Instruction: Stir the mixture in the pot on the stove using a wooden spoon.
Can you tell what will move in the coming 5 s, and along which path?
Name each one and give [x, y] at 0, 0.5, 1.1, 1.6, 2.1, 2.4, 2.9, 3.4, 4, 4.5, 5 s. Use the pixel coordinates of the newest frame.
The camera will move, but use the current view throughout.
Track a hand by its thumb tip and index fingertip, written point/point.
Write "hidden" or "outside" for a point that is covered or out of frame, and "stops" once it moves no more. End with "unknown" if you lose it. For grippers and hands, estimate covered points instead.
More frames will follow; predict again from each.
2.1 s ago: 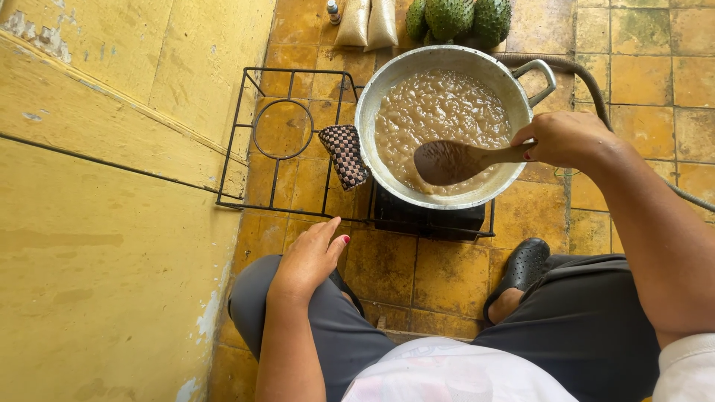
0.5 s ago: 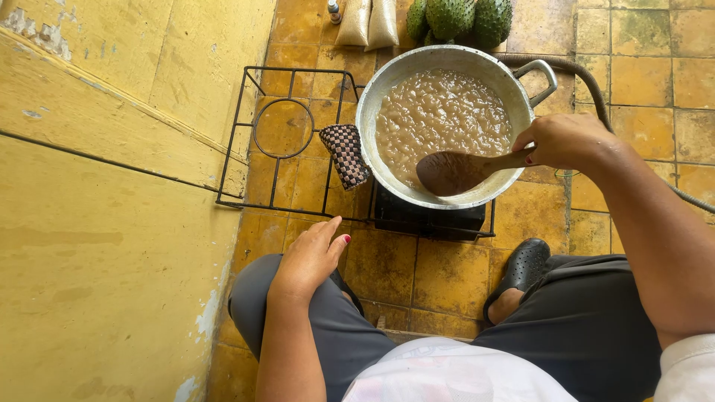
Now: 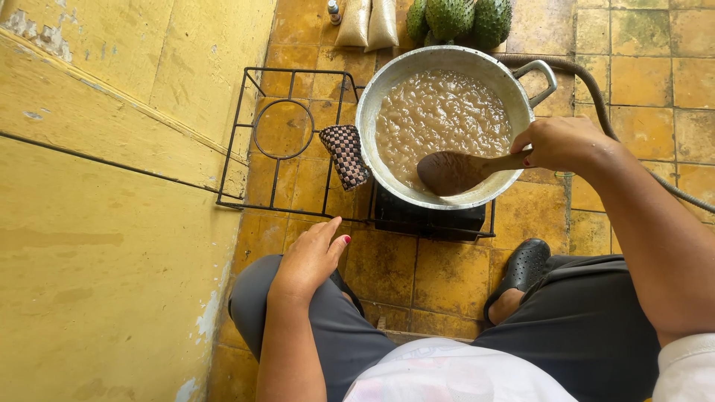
wooden spoon: [473, 170] [464, 170] [455, 168] [447, 152] [448, 164] [451, 170] [441, 187] [461, 106] [531, 123] [486, 121] [513, 100]
left hand: [344, 239]/[338, 219] [344, 239]/[338, 219] [345, 235]/[339, 218] [345, 235]/[339, 219] [344, 234]/[338, 218] [344, 237]/[338, 220] [363, 249]/[358, 223] [342, 243]/[338, 223] [358, 192]/[354, 162] [327, 187]/[319, 177] [325, 197]/[316, 180]
right hand: [530, 160]/[513, 161] [509, 163]/[502, 161] [506, 164]/[492, 155] [498, 155]/[485, 147] [495, 164]/[486, 159] [508, 167]/[496, 157] [487, 218]/[474, 206] [488, 136]/[482, 136] [583, 117]/[582, 140] [505, 140]/[511, 126] [547, 115]/[561, 115]

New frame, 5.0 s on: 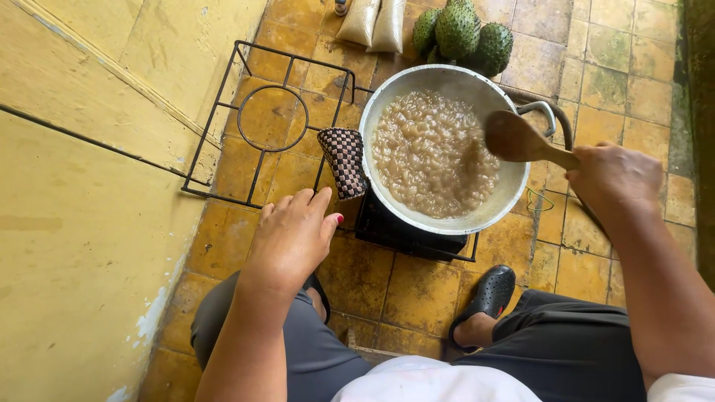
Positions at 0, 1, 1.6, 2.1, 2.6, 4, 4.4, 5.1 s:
wooden spoon: [533, 145] [548, 161] [464, 159] [508, 138] [476, 147] [484, 170] [495, 147] [461, 189]
left hand: [336, 219]/[326, 197] [344, 223]/[337, 201] [346, 220]/[338, 198] [345, 224]/[335, 213] [347, 224]/[337, 206] [348, 225]/[336, 217] [351, 226]/[338, 216] [357, 225]/[350, 203]
right hand: [566, 168]/[575, 170] [591, 182]/[594, 181] [507, 182]/[495, 174] [553, 168]/[542, 165] [527, 164]/[519, 161] [513, 195]/[511, 191] [545, 169]/[536, 167] [478, 223]/[487, 211]

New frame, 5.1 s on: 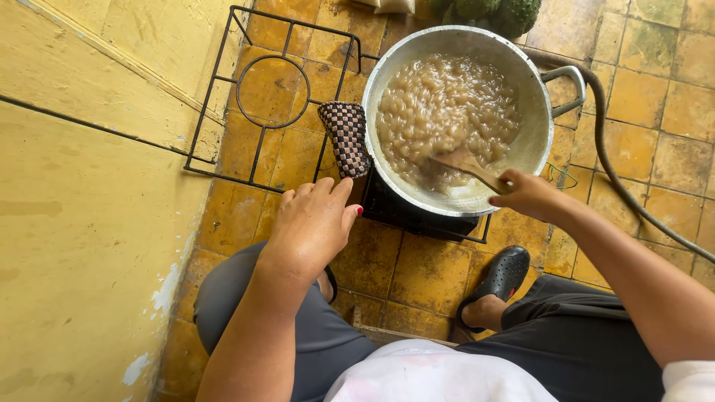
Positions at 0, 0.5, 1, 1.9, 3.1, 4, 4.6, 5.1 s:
wooden spoon: [471, 168] [501, 120] [514, 147] [487, 119] [551, 143] [559, 153] [455, 144] [478, 136]
left hand: [354, 209]/[349, 185] [351, 205]/[338, 194] [355, 213]/[345, 198] [357, 211]/[346, 198] [345, 210]/[339, 186] [351, 211]/[339, 200] [351, 209]/[344, 185] [349, 208]/[343, 184]
right hand: [489, 204]/[500, 191] [523, 156]/[521, 168] [563, 178]/[573, 180] [550, 133]/[538, 125] [613, 171]/[600, 167] [612, 176]/[608, 185] [484, 175]/[482, 176] [511, 172]/[512, 164]

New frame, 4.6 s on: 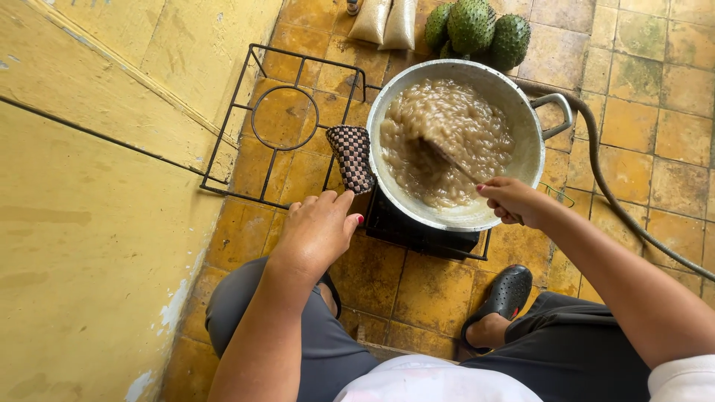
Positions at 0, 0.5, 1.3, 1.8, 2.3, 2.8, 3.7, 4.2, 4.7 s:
wooden spoon: [454, 163] [474, 156] [489, 148] [521, 128] [532, 141] [484, 159] [479, 162] [548, 152] [464, 184]
left hand: [356, 218]/[350, 197] [355, 218]/[349, 196] [358, 222]/[347, 213] [355, 219]/[344, 212] [355, 223]/[345, 211] [353, 217]/[343, 208] [350, 219]/[344, 199] [356, 222]/[352, 201] [355, 223]/[350, 200]
right hand: [481, 192]/[481, 193] [507, 188]/[508, 182] [527, 166]/[520, 167] [564, 159]/[556, 155] [600, 154]/[576, 152] [525, 180]/[518, 180] [511, 192]/[511, 184] [607, 182]/[598, 173] [483, 213]/[489, 204]

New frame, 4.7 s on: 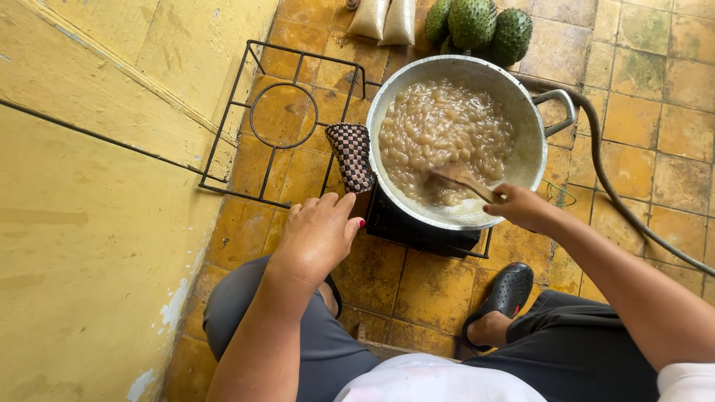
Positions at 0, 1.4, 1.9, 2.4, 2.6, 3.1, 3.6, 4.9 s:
wooden spoon: [467, 182] [503, 134] [531, 124] [471, 159] [502, 140] [494, 168] [537, 137] [479, 146]
right hand: [485, 211]/[492, 202] [536, 164]/[537, 159] [591, 146]/[583, 139] [524, 185]/[512, 176] [559, 164]/[556, 160] [526, 201]/[528, 200] [590, 167]/[591, 176] [508, 194]/[512, 186]

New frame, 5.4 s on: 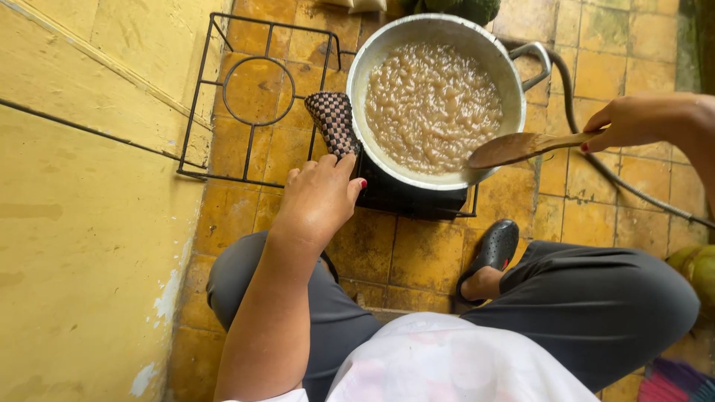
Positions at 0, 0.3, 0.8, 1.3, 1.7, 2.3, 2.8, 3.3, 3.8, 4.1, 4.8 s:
wooden spoon: [533, 145] [476, 172] [405, 109] [460, 129] [489, 171] [503, 90] [518, 68] [431, 66] [491, 68] [527, 64] [546, 97]
left hand: [360, 183]/[348, 171] [353, 183]/[343, 163] [360, 180]/[353, 159] [370, 181]/[355, 171] [367, 184]/[352, 173] [359, 184]/[345, 171] [361, 193]/[350, 176] [356, 185]/[339, 183] [360, 178]/[344, 185] [332, 190]/[341, 189] [357, 180]/[350, 152]
right hand: [580, 148]/[588, 146] [517, 189]/[508, 180] [409, 125]/[409, 134] [491, 142]/[490, 161] [517, 175]/[538, 190] [536, 118]/[532, 102] [550, 100]/[559, 82] [491, 57]/[472, 47] [525, 73]/[516, 69] [579, 77]/[566, 56] [588, 111]/[592, 122]

